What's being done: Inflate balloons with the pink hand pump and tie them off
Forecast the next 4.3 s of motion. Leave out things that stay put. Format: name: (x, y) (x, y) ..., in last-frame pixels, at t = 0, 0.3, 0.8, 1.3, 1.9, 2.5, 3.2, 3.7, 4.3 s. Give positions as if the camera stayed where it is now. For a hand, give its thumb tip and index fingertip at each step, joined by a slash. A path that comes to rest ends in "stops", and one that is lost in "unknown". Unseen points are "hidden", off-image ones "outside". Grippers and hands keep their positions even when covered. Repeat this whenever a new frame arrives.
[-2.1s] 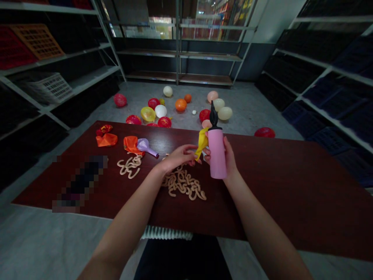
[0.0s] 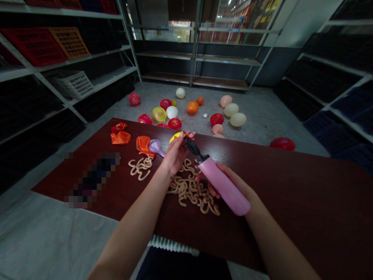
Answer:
pink hand pump: (219, 182) (219, 181) (221, 183) (209, 186) (201, 169) (206, 165) (206, 162) (209, 159) (206, 162)
yellow balloon: (176, 138) (179, 137) (182, 138) (172, 144) (123, 143) (131, 129) (128, 144) (102, 147) (148, 145)
left hand: (184, 132)/(188, 133) (186, 133)/(190, 134) (190, 136)/(195, 137) (183, 131)/(194, 135) (135, 125)/(145, 128) (159, 131)/(164, 148) (152, 132)/(155, 145) (133, 129)/(140, 147) (173, 134)/(177, 153)
right hand: (214, 163)/(197, 167) (216, 162)/(198, 166) (215, 162)/(198, 168) (202, 177)/(194, 173) (207, 177)/(205, 159) (208, 172)/(214, 164) (211, 167)/(216, 160) (211, 162)/(218, 154) (206, 167)/(212, 160)

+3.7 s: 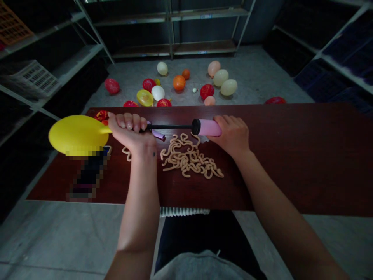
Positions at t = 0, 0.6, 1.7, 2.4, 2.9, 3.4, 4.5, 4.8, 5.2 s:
pink hand pump: (205, 127) (202, 131) (204, 128) (197, 128) (212, 123) (210, 130) (206, 125) (209, 130) (203, 134)
yellow balloon: (78, 135) (133, 122) (82, 130) (107, 128) (55, 137) (110, 127) (70, 138) (81, 137) (111, 127)
left hand: (111, 110)/(125, 128) (160, 106)/(169, 126) (131, 112)/(141, 128) (142, 109)/(150, 125) (110, 111)/(122, 130) (150, 107)/(159, 131) (102, 113)/(121, 134) (127, 113)/(143, 134) (155, 111)/(170, 134)
right hand: (208, 131)/(214, 121) (203, 137)/(208, 128) (208, 131)/(212, 124) (204, 130)/(207, 124) (220, 125)/(225, 116) (215, 134)/(215, 126) (216, 127)/(217, 119) (214, 131)/(214, 124) (207, 136)/(207, 129)

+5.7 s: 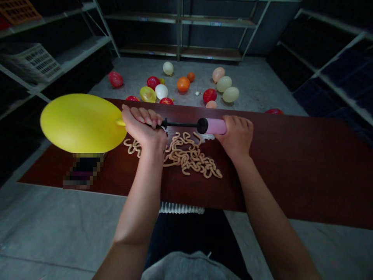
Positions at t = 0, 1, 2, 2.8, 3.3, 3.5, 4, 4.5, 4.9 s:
pink hand pump: (212, 126) (203, 133) (219, 126) (198, 131) (217, 125) (217, 125) (205, 136) (205, 128) (216, 124)
yellow balloon: (83, 124) (121, 111) (81, 126) (118, 121) (85, 129) (85, 121) (114, 107) (76, 106) (69, 119)
left hand: (125, 102)/(138, 122) (159, 104)/(170, 128) (118, 104)/(135, 125) (149, 101)/(159, 125) (120, 99)/(132, 121) (122, 98)/(134, 121) (159, 97)/(172, 127) (143, 102)/(154, 122) (112, 102)/(124, 122)
right hand: (218, 130)/(221, 120) (207, 137)/(208, 129) (221, 128)/(224, 119) (206, 133)/(207, 126) (223, 127)/(226, 117) (220, 128)/(226, 119) (202, 139)/(211, 135) (209, 130)/(214, 124) (221, 125)/(227, 118)

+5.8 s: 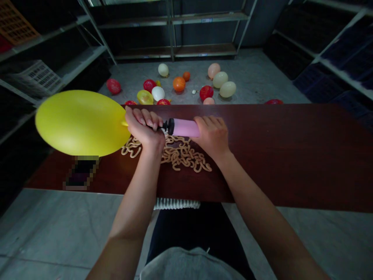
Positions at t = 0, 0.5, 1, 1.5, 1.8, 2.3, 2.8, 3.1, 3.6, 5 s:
pink hand pump: (184, 128) (202, 118) (195, 127) (184, 130) (190, 128) (205, 121) (192, 129) (188, 126) (204, 120) (207, 119)
yellow balloon: (82, 123) (28, 129) (76, 123) (96, 117) (33, 130) (60, 117) (86, 117) (81, 126) (58, 133) (56, 134)
left hand: (128, 105)/(140, 124) (99, 106)/(114, 126) (129, 100)/(147, 126) (128, 100)/(145, 124) (107, 104)/(125, 125) (104, 105)/(121, 126) (143, 105)/(156, 128) (129, 105)/(142, 125) (95, 106)/(112, 124) (107, 101)/(121, 125)
right hand: (193, 129)/(195, 123) (213, 121)/(215, 112) (201, 131)/(205, 128) (190, 134)/(197, 131) (198, 129)/(203, 123) (212, 124)/(214, 117) (197, 131)/(199, 126) (195, 128)/(198, 122) (212, 122)/(215, 113) (217, 120)/(218, 112)

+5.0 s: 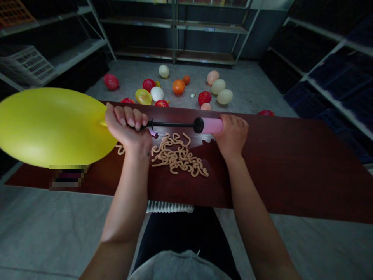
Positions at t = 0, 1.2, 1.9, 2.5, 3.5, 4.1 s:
pink hand pump: (209, 125) (195, 130) (204, 130) (188, 132) (192, 136) (200, 129)
yellow balloon: (55, 128) (80, 120) (77, 127) (98, 116) (102, 116) (75, 116)
left hand: (112, 99)/(123, 124) (132, 107)/(142, 124) (128, 107)/(142, 131) (136, 106)/(143, 126) (134, 106)/(151, 133) (124, 99)/(145, 127)
right hand: (217, 127)/(218, 119) (203, 131)/(205, 125) (207, 132)/(209, 124) (197, 133)/(197, 128) (198, 138)/(199, 134) (207, 129)/(209, 122)

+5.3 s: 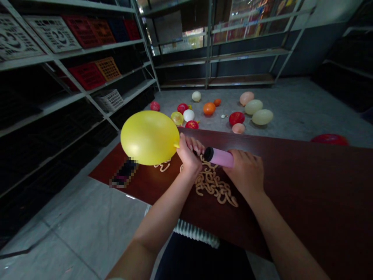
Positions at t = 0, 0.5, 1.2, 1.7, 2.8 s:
pink hand pump: (220, 157) (234, 154) (218, 160) (224, 156) (221, 159)
yellow balloon: (150, 138) (118, 147) (135, 132) (119, 131) (143, 127)
left hand: (182, 130)/(190, 150) (159, 127)/(170, 145) (184, 128)/(190, 148) (170, 130)/(178, 149) (185, 130)/(192, 151)
right hand: (227, 161)/(229, 155) (246, 153)/(248, 149) (221, 165)/(224, 155) (231, 159)/(233, 150) (226, 164)/(228, 155)

